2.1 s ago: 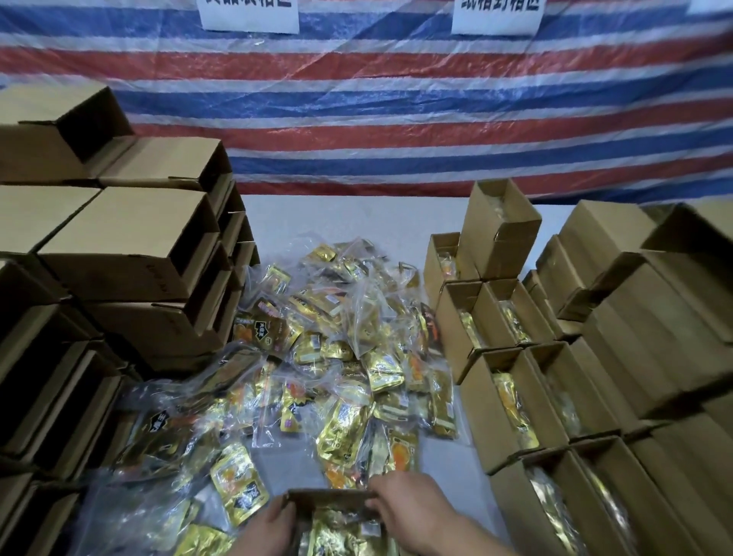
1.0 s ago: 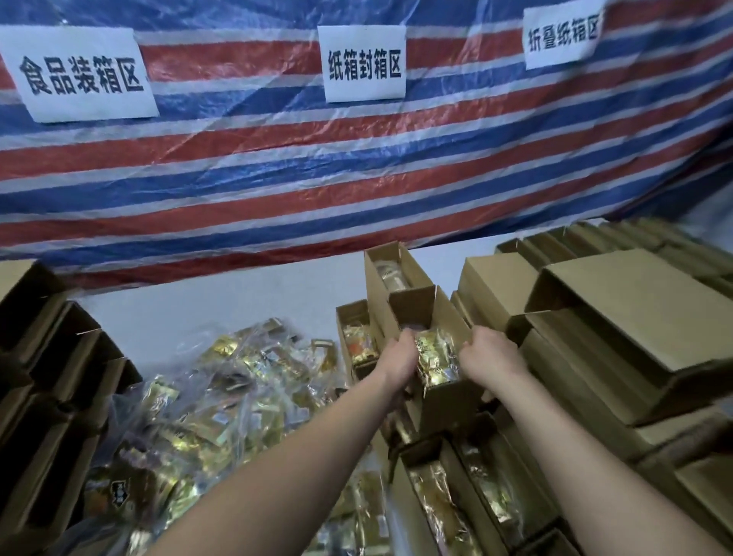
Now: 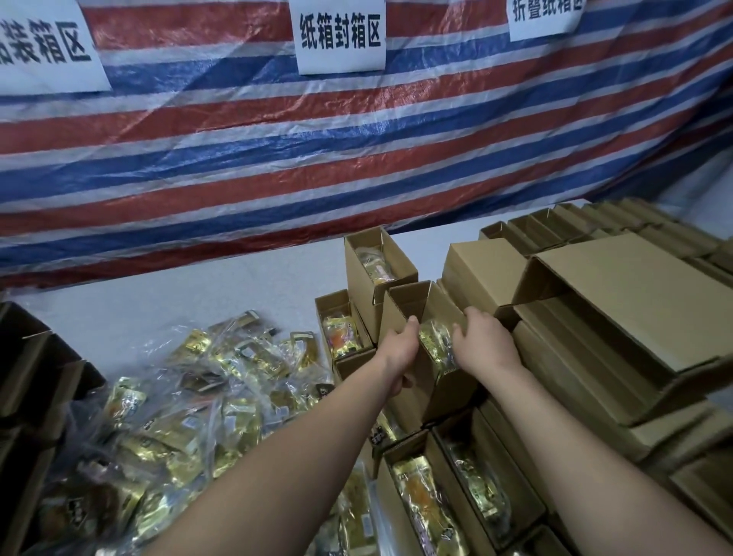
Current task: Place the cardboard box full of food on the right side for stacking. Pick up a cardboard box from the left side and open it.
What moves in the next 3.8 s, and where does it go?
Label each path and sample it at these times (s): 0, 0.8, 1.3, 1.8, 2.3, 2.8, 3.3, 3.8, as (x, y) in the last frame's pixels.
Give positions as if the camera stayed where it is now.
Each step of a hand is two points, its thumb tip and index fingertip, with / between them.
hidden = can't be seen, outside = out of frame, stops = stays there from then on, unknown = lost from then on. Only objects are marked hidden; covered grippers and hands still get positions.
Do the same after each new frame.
small cardboard box: (431, 350) (408, 365) stops
left hand: (414, 316)/(400, 331) outside outside outside outside outside outside outside
right hand: (456, 321)/(464, 317) (243, 476)/(239, 471) outside/(147, 553) outside/(131, 546) outside outside/(113, 541) outside outside

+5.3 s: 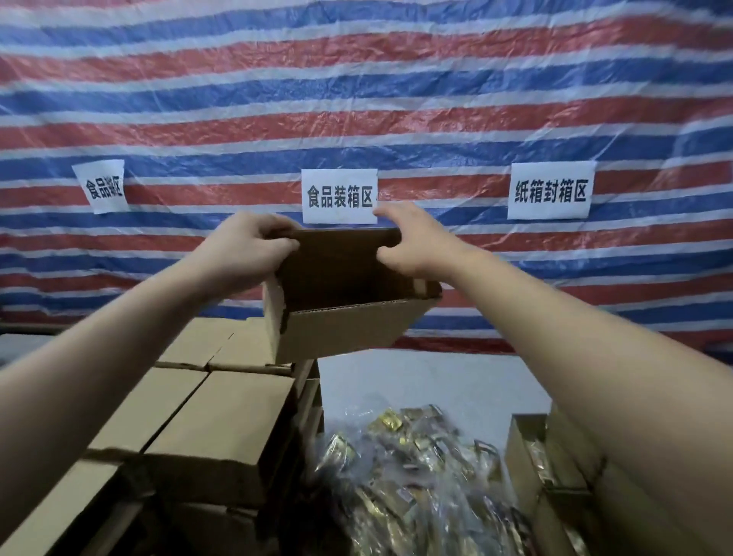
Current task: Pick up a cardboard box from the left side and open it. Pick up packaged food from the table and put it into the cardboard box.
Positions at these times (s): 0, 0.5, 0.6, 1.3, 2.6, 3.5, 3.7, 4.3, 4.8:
small cardboard box: (344, 296) outside outside outside outside outside outside outside outside
left hand: (295, 236)/(311, 239) outside outside outside outside outside outside outside outside
right hand: (380, 248)/(373, 207) outside outside outside outside outside outside outside outside

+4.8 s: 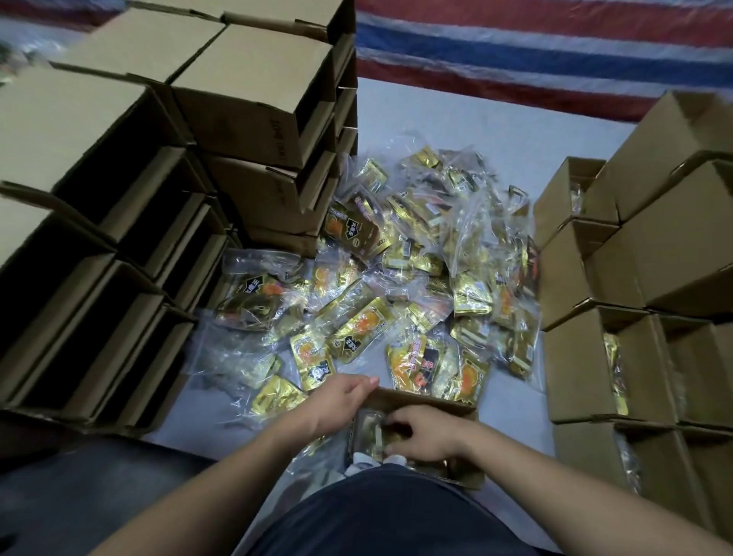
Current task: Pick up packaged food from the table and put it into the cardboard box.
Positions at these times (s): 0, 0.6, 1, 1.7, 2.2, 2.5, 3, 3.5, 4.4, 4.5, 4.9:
clear bag of gold snack packets: (349, 321) (349, 321) (349, 321) (355, 308) (375, 257) (417, 224) (433, 343) (399, 429) (392, 437) outside outside
clear bag of gold snack packets: (389, 438) (389, 436) (406, 440) (406, 440) (406, 440) (406, 440) (406, 440) hidden hidden hidden hidden
left hand: (376, 377)/(368, 407) (381, 377)/(383, 401) (367, 318)/(353, 309) (368, 322)/(361, 276) (368, 236)/(354, 227) (425, 182)/(425, 194) (380, 349)/(386, 352) (375, 373)/(386, 382) (370, 381)/(381, 391) (370, 380)/(380, 391) (371, 384)/(374, 381)
right hand: (381, 447)/(381, 430) (382, 430)/(396, 446) (402, 392)/(401, 414) (454, 326)/(461, 319) (360, 300)/(404, 236) (383, 265)/(422, 188) (427, 367)/(430, 322) (394, 441)/(403, 411) (386, 429)/(391, 436) (398, 417)/(403, 430) (432, 403)/(423, 388)

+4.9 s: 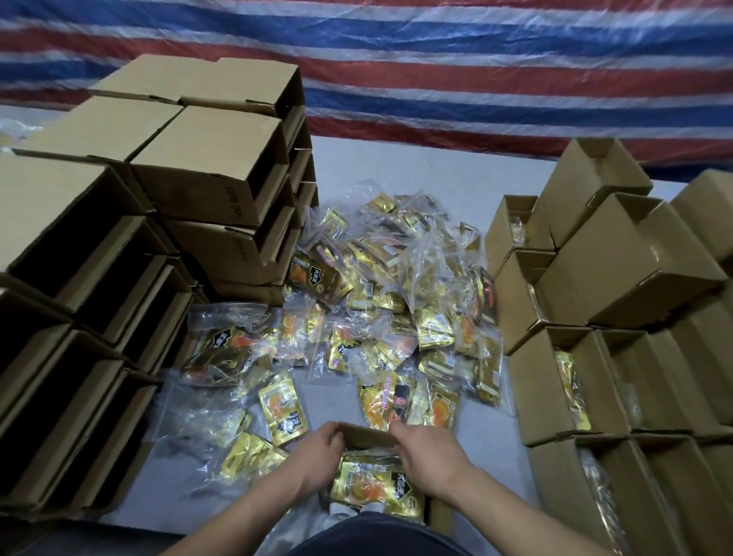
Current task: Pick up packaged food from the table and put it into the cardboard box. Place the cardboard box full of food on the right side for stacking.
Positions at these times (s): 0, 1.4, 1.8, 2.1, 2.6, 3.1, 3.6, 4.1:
small cardboard box: (387, 476) (656, 347) (678, 351) (677, 354) (674, 354) (706, 364) (696, 359) (696, 359)
left hand: (341, 429)/(345, 425) (670, 313)/(624, 301) (683, 322)/(642, 316) (685, 326)/(647, 321) (682, 329)/(656, 329) (616, 279)/(600, 297) (385, 314)/(393, 330) (262, 169)/(232, 144)
right hand: (403, 441)/(393, 426) (729, 345)/outside outside outside outside (694, 284)/(690, 278) (426, 319)/(426, 308) (296, 208)/(310, 171)

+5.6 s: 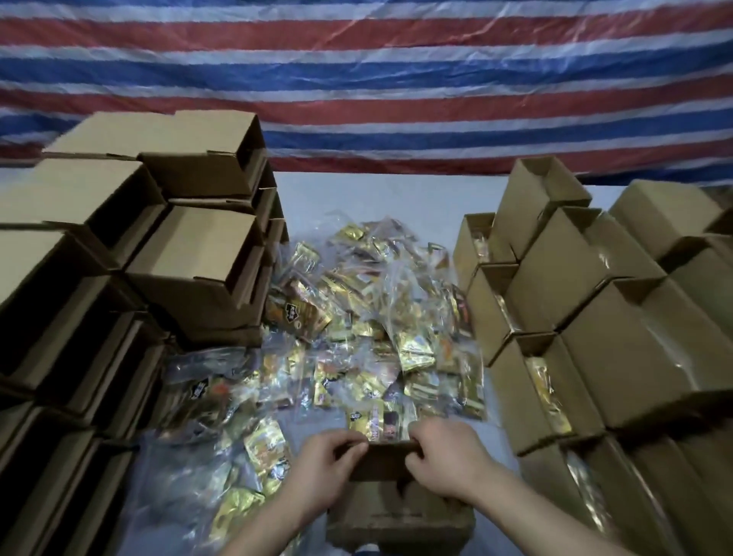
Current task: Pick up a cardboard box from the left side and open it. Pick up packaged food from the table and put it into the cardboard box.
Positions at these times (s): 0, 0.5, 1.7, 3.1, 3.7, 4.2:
small cardboard box: (399, 499) (385, 507) (388, 509) (387, 517) (380, 507) (384, 511)
clear bag of gold snack packets: (376, 422) (376, 422) (385, 433) (405, 466) (357, 512) (372, 511)
left hand: (367, 443)/(371, 448) (363, 453)/(367, 457) (383, 420)/(383, 426) (340, 469)/(345, 480) (332, 458)/(341, 470) (335, 463)/(343, 474)
right hand: (412, 452)/(422, 455) (403, 466)/(402, 463) (410, 406)/(420, 420) (371, 457)/(356, 447) (356, 545)/(338, 492) (345, 543)/(344, 547)

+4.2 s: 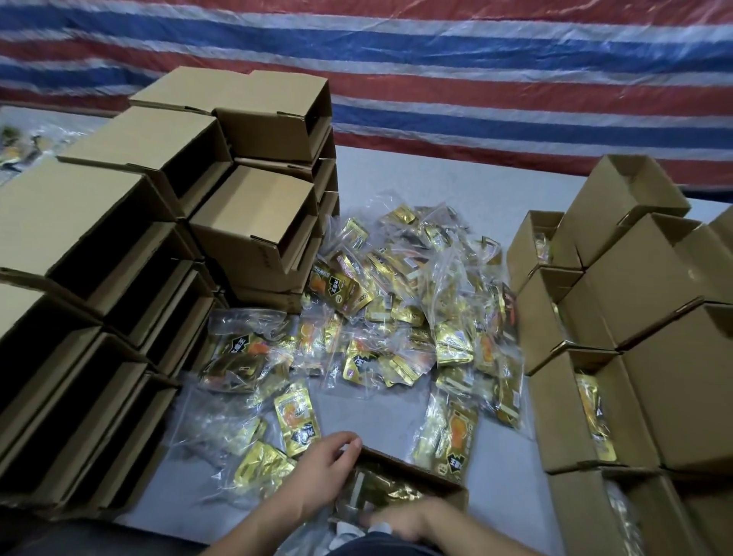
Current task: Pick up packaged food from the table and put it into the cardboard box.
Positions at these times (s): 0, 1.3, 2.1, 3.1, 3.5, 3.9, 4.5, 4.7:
small cardboard box: (401, 495) (417, 503) (417, 503) (417, 503) (413, 496) (410, 497) (405, 480) (405, 479)
clear bag of gold snack packets: (387, 493) (408, 503) (408, 503) (408, 503) hidden hidden hidden hidden
clear bag of gold snack packets: (448, 436) (458, 435) (479, 437) (469, 383) (400, 495) (390, 496) (387, 483) (389, 481)
left hand: (359, 439)/(365, 450) (465, 423)/(434, 424) (472, 425)/(470, 432) (377, 420)/(375, 404) (367, 437)/(371, 435) (359, 436)/(366, 437) (352, 433)/(360, 436) (353, 434)/(361, 445)
right hand: (358, 517)/(357, 520) (503, 385)/(497, 392) (502, 407)/(495, 413) (457, 387)/(426, 381) (395, 515)/(394, 493) (389, 510)/(390, 486) (401, 483)/(408, 498) (375, 486)/(397, 488)

